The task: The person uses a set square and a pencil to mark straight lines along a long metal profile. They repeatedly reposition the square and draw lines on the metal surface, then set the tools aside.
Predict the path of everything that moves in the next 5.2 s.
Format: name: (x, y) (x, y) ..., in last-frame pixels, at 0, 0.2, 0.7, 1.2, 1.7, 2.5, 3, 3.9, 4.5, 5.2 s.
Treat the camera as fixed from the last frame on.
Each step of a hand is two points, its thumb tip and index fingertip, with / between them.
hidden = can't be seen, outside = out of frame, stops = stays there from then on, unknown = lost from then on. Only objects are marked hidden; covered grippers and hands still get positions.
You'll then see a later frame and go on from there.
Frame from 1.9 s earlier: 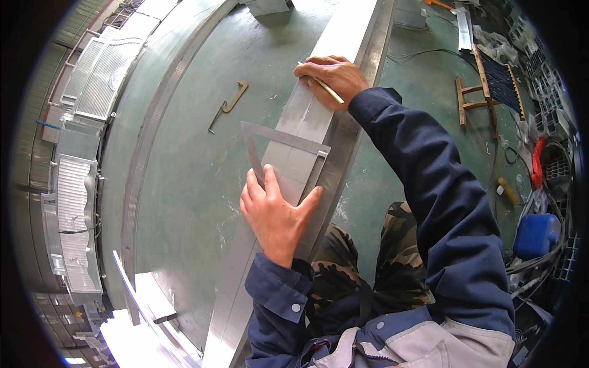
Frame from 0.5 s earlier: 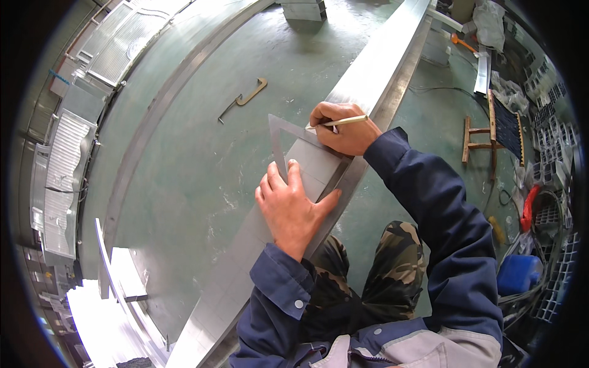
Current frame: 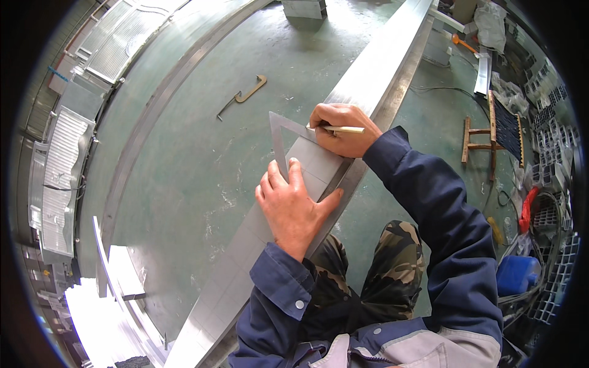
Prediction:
metal triangular set square: (302, 155) (303, 155) (305, 153) (307, 159) (325, 136) (324, 141) (326, 148) (328, 150) (332, 146) (330, 144)
pale wooden pencil: (337, 129) (344, 130) (377, 140) (397, 99) (374, 85) (372, 88) (377, 89) (377, 85) (377, 93) (368, 100)
left hand: (334, 191)/(291, 161) (335, 191)/(292, 161) (334, 190)/(291, 160) (335, 198)/(292, 164) (355, 175)/(309, 137) (356, 179)/(312, 137) (358, 184)/(314, 139) (358, 184)/(313, 137) (356, 183)/(314, 136) (357, 175)/(315, 137)
right hand: (318, 130)/(321, 125) (324, 132)/(325, 127) (354, 146)/(357, 139) (368, 82)/(358, 71) (365, 78)/(351, 64) (366, 84)/(352, 65) (372, 87)/(355, 70) (372, 85)/(355, 69) (356, 104)/(348, 98) (348, 108)/(345, 101)

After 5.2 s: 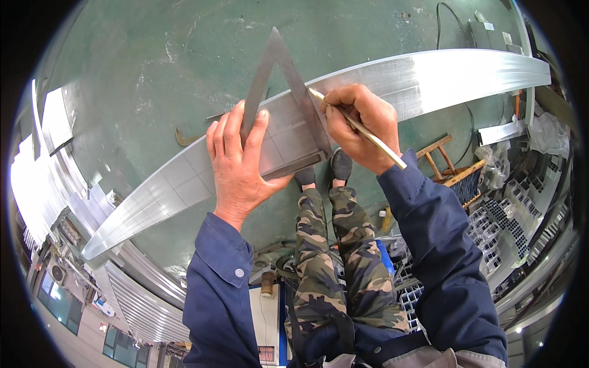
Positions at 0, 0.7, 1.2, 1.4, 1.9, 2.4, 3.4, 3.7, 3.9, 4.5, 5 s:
metal triangular set square: (282, 120) (279, 118) (281, 118) (280, 119) (280, 119) (279, 119) (320, 100) stops
pale wooden pencil: (358, 127) (373, 184) (356, 131) (352, 132) (368, 169) (424, 132) (432, 83) (431, 83) (432, 82) (432, 82) (447, 94)
left hand: (288, 163)/(267, 113) (278, 165)/(266, 112) (285, 162)/(266, 112) (287, 164)/(267, 113) (283, 163)/(266, 111) (283, 166)/(265, 113) (316, 154)/(307, 89) (314, 153)/(304, 89) stops
right hand: (331, 107)/(334, 104) (352, 166)/(352, 163) (331, 111)/(329, 102) (328, 111)/(326, 101) (348, 150)/(345, 143) (404, 102)/(400, 82) (425, 62)/(417, 42) (423, 62)/(416, 42) (423, 62)/(417, 42) (425, 65)/(419, 42) (431, 70)/(430, 44)

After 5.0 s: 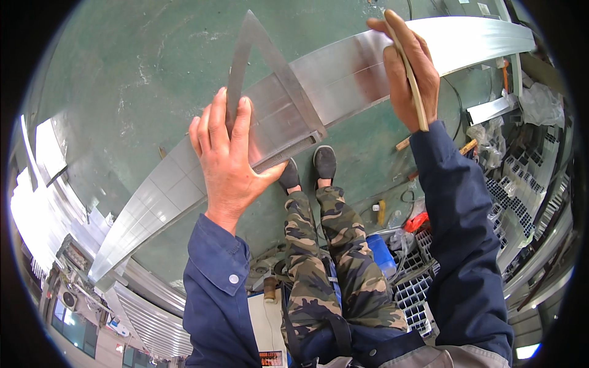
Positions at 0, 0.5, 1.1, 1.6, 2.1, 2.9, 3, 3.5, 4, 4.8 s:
metal triangular set square: (268, 103) (266, 100) (268, 102) (268, 102) (265, 103) (263, 106) (262, 105) (276, 148) (249, 263) (314, 234)
pale wooden pencil: (409, 72) (360, 87) (351, 94) (351, 96) (358, 104) (376, 182) (382, 186) (451, 193) hidden hidden
wooden folding stool with dark woven seat: (434, 155) (434, 155) (434, 155) (434, 155) (434, 155) (434, 155) (434, 155) (434, 155) (472, 185) (388, 183)
left hand: (273, 157)/(248, 98) (275, 154)/(247, 96) (277, 156)/(249, 98) (277, 156)/(248, 97) (276, 156)/(245, 98) (271, 158)/(243, 101) (270, 160)/(240, 103) (289, 199)/(247, 139) (289, 284)/(226, 293) (319, 259)/(269, 259)
right hand: (384, 47)/(378, 18) (320, 76)/(318, 66) (311, 81)/(312, 71) (311, 80)/(313, 72) (317, 92)/(320, 89) (352, 170)/(349, 162) (362, 169)/(358, 159) (444, 194)/(445, 179) (445, 188)/(442, 181) (449, 161)/(443, 155)

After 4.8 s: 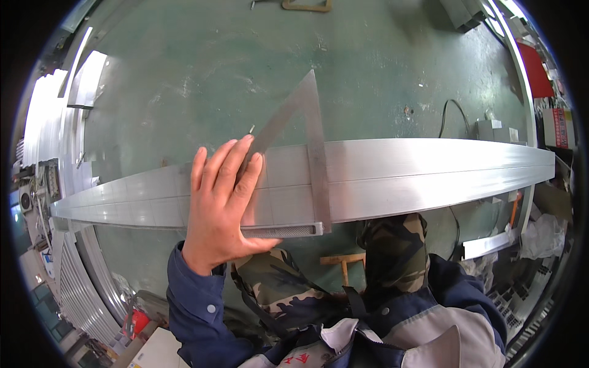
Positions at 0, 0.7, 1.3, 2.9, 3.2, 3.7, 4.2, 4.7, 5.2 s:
metal triangular set square: (287, 175) (294, 164) (297, 161) (300, 160) (300, 158) (317, 150) (341, 146) stops
pale wooden pencil: hidden (491, 245) (398, 157) (381, 220) (418, 238) (445, 159) (442, 159) stops
left hand: (274, 229)/(262, 153) (276, 214)/(270, 140) (281, 213)/(272, 141) (287, 203)/(278, 130) (288, 202)/(278, 130) (302, 203)/(297, 129) (320, 202)/(324, 125) stops
right hand: (412, 269)/(408, 265) (478, 245)/(460, 227) (362, 147)/(359, 132) (356, 191)/(355, 190) (384, 219)/(381, 212) (435, 145)/(437, 122) (436, 143)/(436, 122) (436, 142)/(434, 118) (436, 140)/(434, 116)

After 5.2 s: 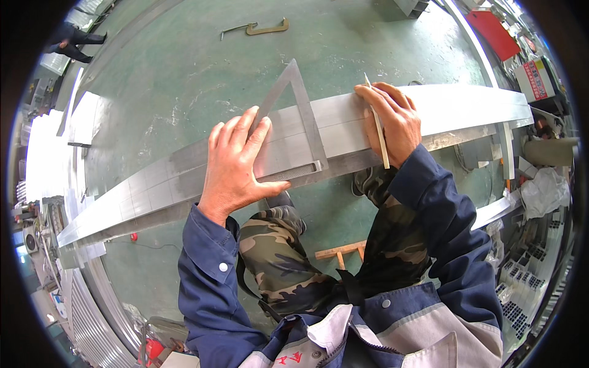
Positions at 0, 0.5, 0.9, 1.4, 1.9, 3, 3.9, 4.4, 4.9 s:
metal triangular set square: (285, 132) (290, 131) (290, 132) (290, 133) (293, 134) hidden (329, 120) stops
pale wooden pencil: (378, 121) (368, 106) (357, 106) (364, 130) (371, 168) (406, 162) (391, 146) stops
right hand: (370, 108)/(360, 87) (331, 107)/(331, 99) (326, 105)/(325, 97) (334, 128)/(333, 123) (343, 158)/(341, 154) (383, 145)/(378, 136) (366, 165)/(371, 111) stops

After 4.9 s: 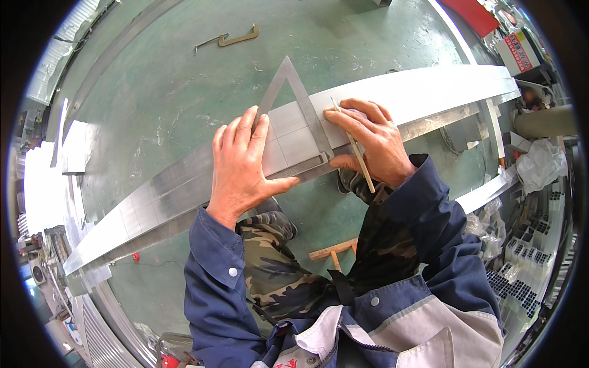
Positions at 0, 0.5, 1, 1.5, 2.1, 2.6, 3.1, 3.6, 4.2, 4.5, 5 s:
metal triangular set square: (290, 125) (287, 125) (291, 125) (292, 124) (290, 125) (292, 124) (289, 123) (319, 112) stops
pale wooden pencil: (354, 144) (369, 116) (355, 87) (354, 90) (356, 94) (369, 126) (432, 124) (409, 106) (408, 108) (408, 109) (407, 103)
left hand: (289, 178)/(263, 116) (288, 177)/(262, 117) (290, 176)/(265, 116) (290, 176)/(265, 116) (289, 176)/(266, 116) (293, 174)/(265, 117) (287, 175)/(262, 116) (316, 165)/(295, 99) (316, 164)/(299, 101) stops
right hand: (331, 168)/(328, 113) (339, 109)/(330, 88) (320, 93)/(322, 89) (320, 95)/(320, 90) (323, 100)/(324, 97) (335, 129)/(338, 126) (397, 99)/(394, 88) (392, 84)/(393, 75) (392, 85)/(393, 75) (392, 85)/(393, 74) (379, 88)/(375, 76)

